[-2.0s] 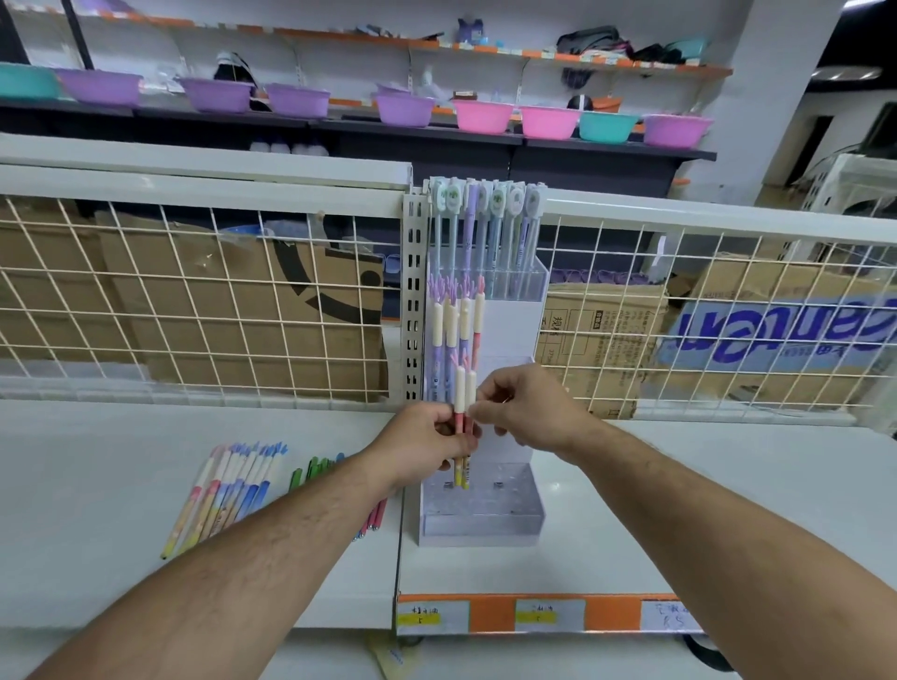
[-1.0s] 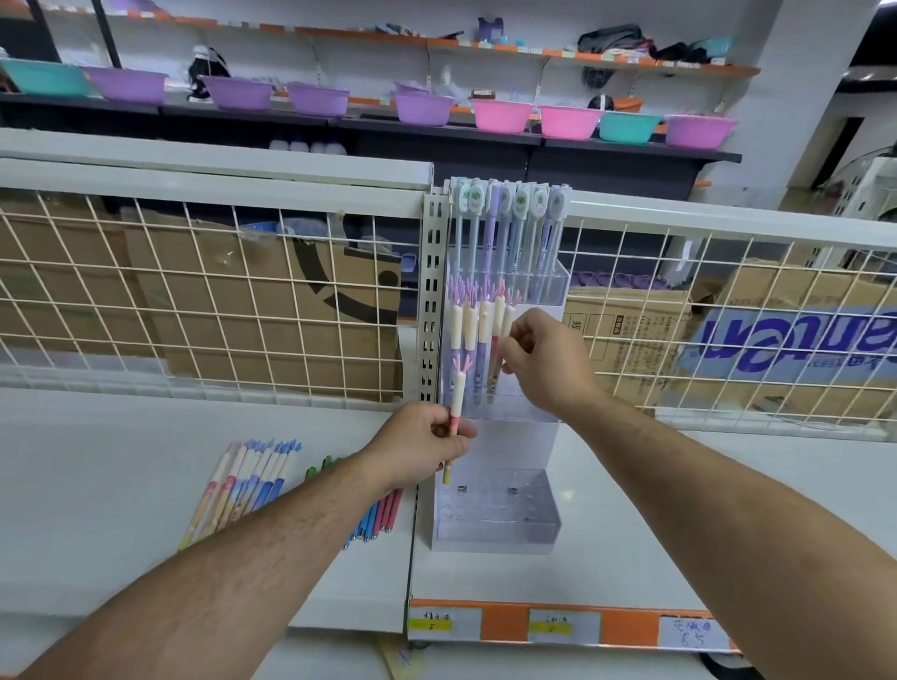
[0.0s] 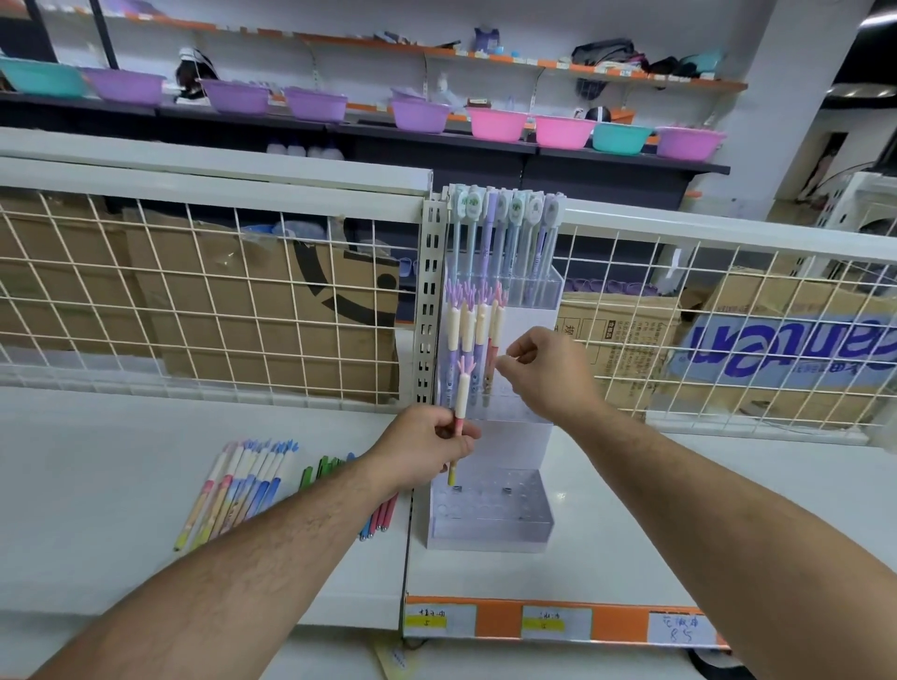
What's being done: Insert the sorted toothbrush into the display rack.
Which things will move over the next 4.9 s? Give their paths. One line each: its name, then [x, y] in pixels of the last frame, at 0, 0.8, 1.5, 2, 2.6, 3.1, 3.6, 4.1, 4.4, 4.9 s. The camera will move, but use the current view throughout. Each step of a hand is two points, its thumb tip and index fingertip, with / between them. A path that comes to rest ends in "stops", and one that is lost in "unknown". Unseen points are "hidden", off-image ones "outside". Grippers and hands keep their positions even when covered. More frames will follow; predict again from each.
cream and pink pen with purple tip: [458, 421] [516, 332] [497, 353] stops
cream, pink and yellow pen: hidden hidden hidden hidden hidden [213, 491] [203, 487] [195, 474] [200, 470] [281, 463]
cream, pink and yellow pen: hidden hidden hidden hidden hidden hidden [196, 484] [192, 471] [197, 470] [277, 463]
cream, pink and yellow pen: [203, 495] [203, 495] [203, 495] [203, 495] [203, 495] [191, 493] [185, 483] [182, 466] [183, 469] [263, 463]
left hand: [471, 440]/[477, 435] [451, 436]/[460, 420] [446, 437]/[456, 421] [435, 444]/[440, 442] [329, 476]/[334, 467] [216, 492]/[185, 490] [195, 498]/[183, 490] [184, 495]/[185, 495] [192, 470]/[198, 486] [272, 484]/[276, 488]
right hand: [499, 357]/[510, 361] [523, 311]/[528, 325] [505, 346]/[506, 353] [473, 427]/[481, 431] [364, 470]/[370, 458] [216, 513]/[228, 508] [221, 509]/[225, 506] [219, 506]/[210, 514] [222, 502]/[215, 512] [277, 465]/[284, 479]

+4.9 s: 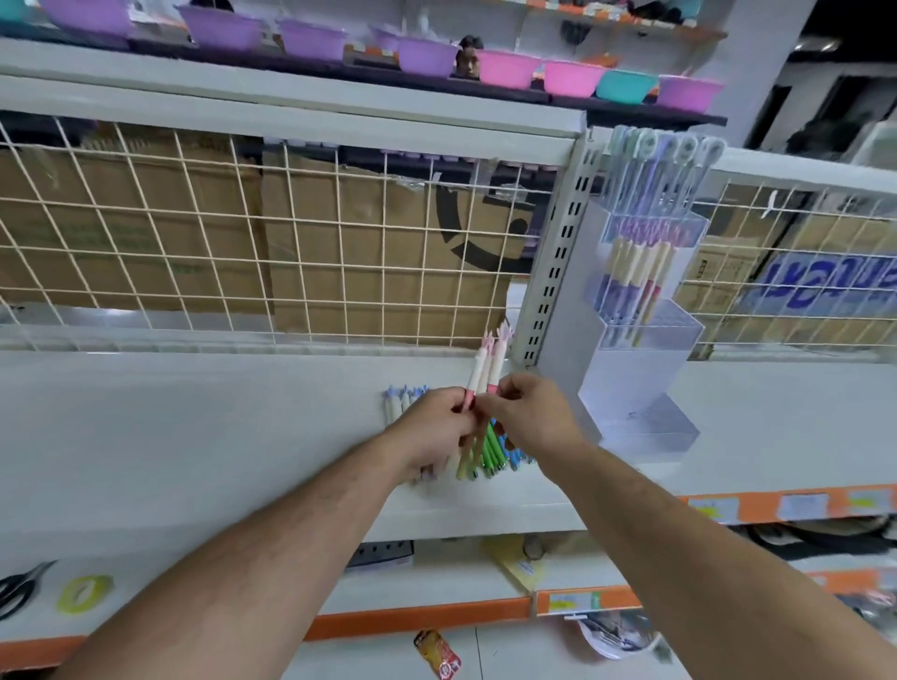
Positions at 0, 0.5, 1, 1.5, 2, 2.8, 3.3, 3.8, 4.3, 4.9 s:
cream, pink and yellow pen: [491, 395] [624, 378] [701, 333] [694, 253] [662, 278] [670, 281] [670, 281] [670, 281] [670, 281] hidden
cream, pink and yellow pen: [481, 397] [619, 381] [670, 362] [652, 356] [655, 355] [684, 346] [716, 256] [671, 287] stops
cream, pink and yellow pen: [469, 397] [602, 382] [647, 362] [633, 356] [635, 357] [658, 350] [634, 360] [626, 362] [632, 361] [708, 284]
left hand: [475, 416]/[489, 418] [608, 399]/[620, 402] [658, 368]/[665, 369] [640, 361]/[648, 365] [643, 358]/[650, 363] [669, 355]/[677, 357] [640, 364]/[649, 374] [632, 363]/[641, 373] [642, 357]/[650, 368] [641, 395]/[629, 378]
right hand: [480, 398]/[494, 409] [614, 381]/[621, 387] [690, 335]/[696, 337] [685, 258]/[688, 260] [651, 282]/[662, 284] [669, 343]/[679, 349] [708, 247]/[708, 256] [665, 279]/[671, 285] [667, 305]/[675, 312] [706, 272]/[713, 284]

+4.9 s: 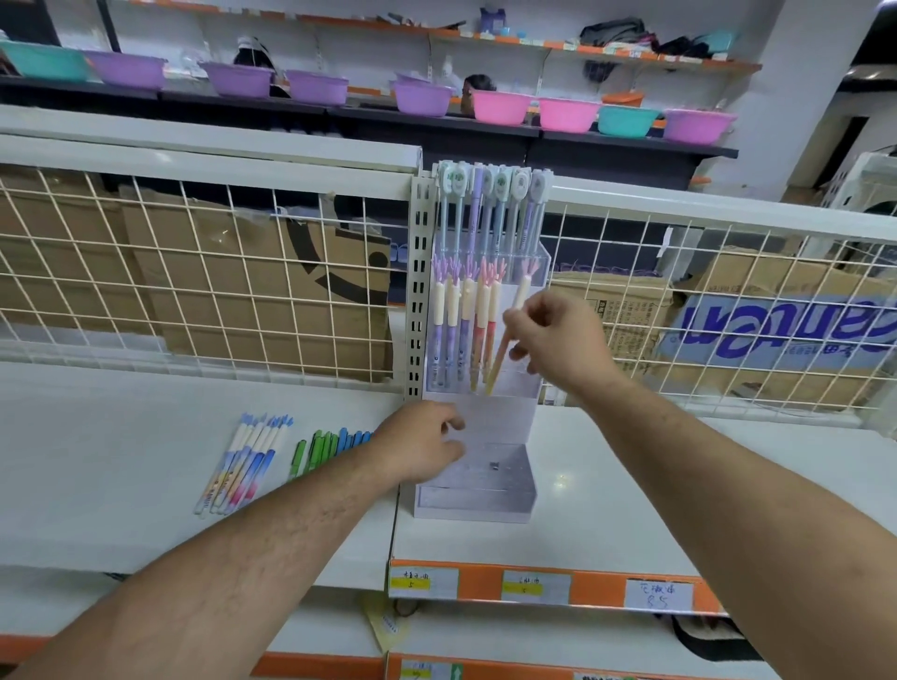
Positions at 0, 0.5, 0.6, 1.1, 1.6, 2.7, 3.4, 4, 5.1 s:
cream and light blue pen: hidden hidden hidden hidden hidden [208, 462] [207, 461] [222, 449] [267, 428]
left hand: [463, 443]/[464, 423] [450, 455]/[450, 438] [451, 450]/[451, 432] [448, 438]/[448, 420] [428, 447]/[429, 435] [220, 463]/[192, 477] [219, 462]/[203, 464] [214, 463]/[209, 461] [268, 446]/[279, 453]
right hand: [510, 313]/[520, 326] [513, 299]/[512, 313] [507, 309]/[508, 324] [494, 340]/[506, 338] [484, 415]/[486, 412] [231, 488]/[251, 480] [232, 486]/[232, 488] [240, 482]/[235, 484] [262, 418]/[265, 426]

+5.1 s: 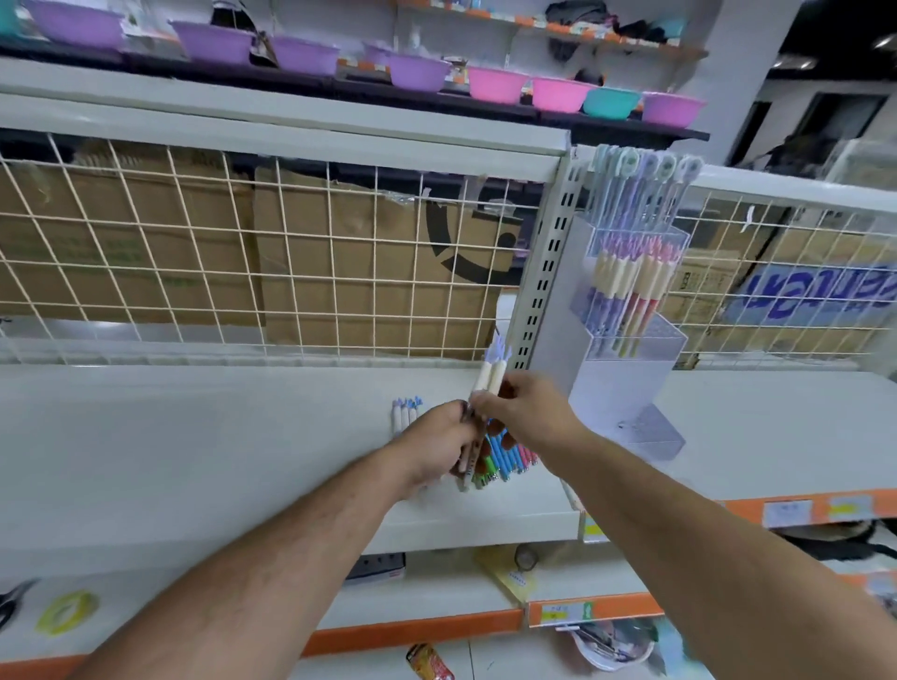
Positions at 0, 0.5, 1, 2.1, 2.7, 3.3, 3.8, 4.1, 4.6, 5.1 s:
cream and light blue pen: [489, 405] [594, 391] [670, 367] [657, 274] [649, 295] [670, 298] [670, 298] hidden hidden hidden
cream and light blue pen: hidden [594, 389] [677, 367] [630, 371] [637, 370] [701, 311] [681, 290] [671, 302] stops
cream and light blue pen: [475, 404] [576, 389] [654, 371] [610, 372] [617, 371] [624, 362] [616, 372] [616, 372] [648, 359] [700, 282]
left hand: [479, 420]/[495, 426] [582, 408]/[607, 411] [672, 391]/[677, 389] [621, 403]/[630, 400] [626, 402]/[635, 397] [636, 385]/[646, 382] [624, 388]/[636, 387] [624, 388]/[636, 388] [655, 384]/[659, 388] [606, 422]/[601, 408]
right hand: [473, 394]/[478, 402] [580, 386]/[583, 392] [674, 368]/[681, 366] [667, 263]/[667, 270] [664, 298]/[667, 300] [693, 306]/[699, 311] [680, 280]/[681, 287] [668, 291]/[668, 300] [654, 354]/[668, 360] [704, 272]/[706, 286]

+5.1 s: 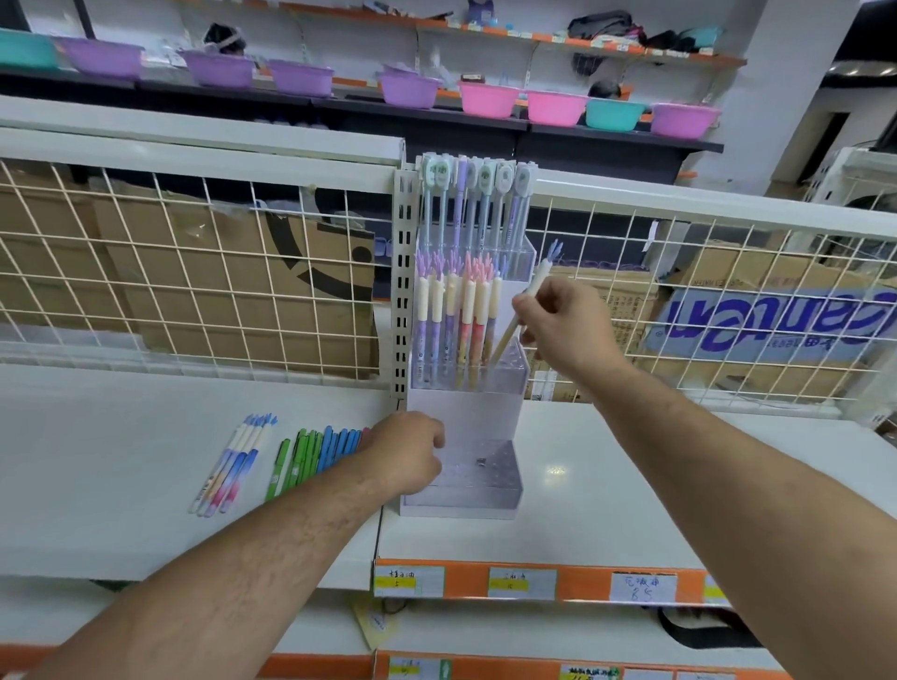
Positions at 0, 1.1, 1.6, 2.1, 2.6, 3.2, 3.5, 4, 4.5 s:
cream and light blue pen: [523, 306] [494, 331] [494, 330] [494, 330] [494, 330] hidden hidden hidden hidden
bunch of cream, blue and pink pens: [244, 463] [244, 463] [244, 463] [244, 463] [244, 463] [213, 450] [202, 441] [208, 443] [190, 404]
left hand: [436, 458]/[442, 441] [429, 456]/[439, 444] [439, 448]/[443, 433] [424, 448]/[420, 431] [290, 459]/[291, 451] [233, 485]/[226, 444] [212, 459]/[236, 416] [202, 476]/[219, 453] [218, 420]/[228, 428]
right hand: [520, 294]/[526, 311] [497, 323]/[506, 346] [513, 353]/[510, 366] [466, 423]/[469, 418] [333, 444]/[340, 441] [266, 448]/[266, 450] [272, 449]/[266, 458] [269, 451]/[252, 463] [264, 442]/[254, 455]

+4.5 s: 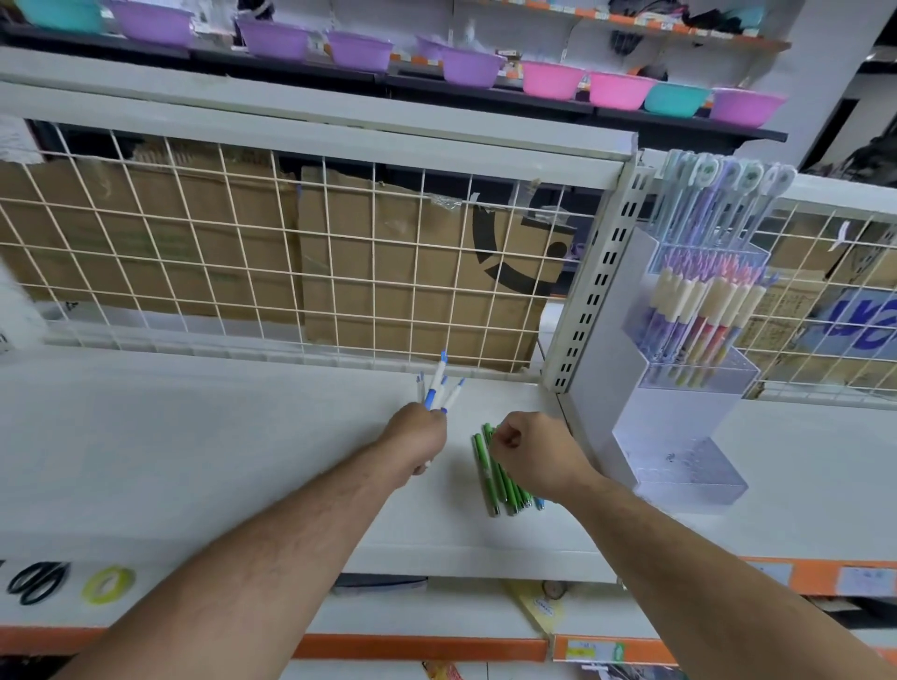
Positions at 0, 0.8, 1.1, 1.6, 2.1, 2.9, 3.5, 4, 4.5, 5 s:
cream and light blue pen: hidden [605, 417] [698, 425] [816, 386] [823, 292] [752, 319] [776, 324] [776, 324] [776, 324] hidden
cream and light blue pen: hidden hidden hidden hidden hidden [694, 413] [727, 404] [777, 371] [786, 303] [751, 321]
bunch of cream, blue and pink pens: [432, 402] [586, 413] [684, 424] [732, 415] [742, 422] [723, 415] [754, 427] [762, 420] [733, 416] [744, 413]
left hand: [431, 417]/[438, 424] [599, 423]/[601, 441] [679, 430]/[690, 453] [701, 423]/[709, 441] [695, 398]/[707, 434] [691, 412]/[699, 429] [723, 440]/[729, 430] [717, 417]/[733, 432] [695, 423]/[707, 424] [706, 421]/[718, 418]
right hand: [501, 440]/[501, 454] [598, 409]/[593, 421] [677, 411]/[687, 425] [784, 371]/[793, 368] [802, 287]/[803, 285] [734, 310]/[738, 315] [729, 385]/[763, 402] [778, 359]/[795, 367] [793, 285]/[794, 293] [748, 312]/[752, 330]

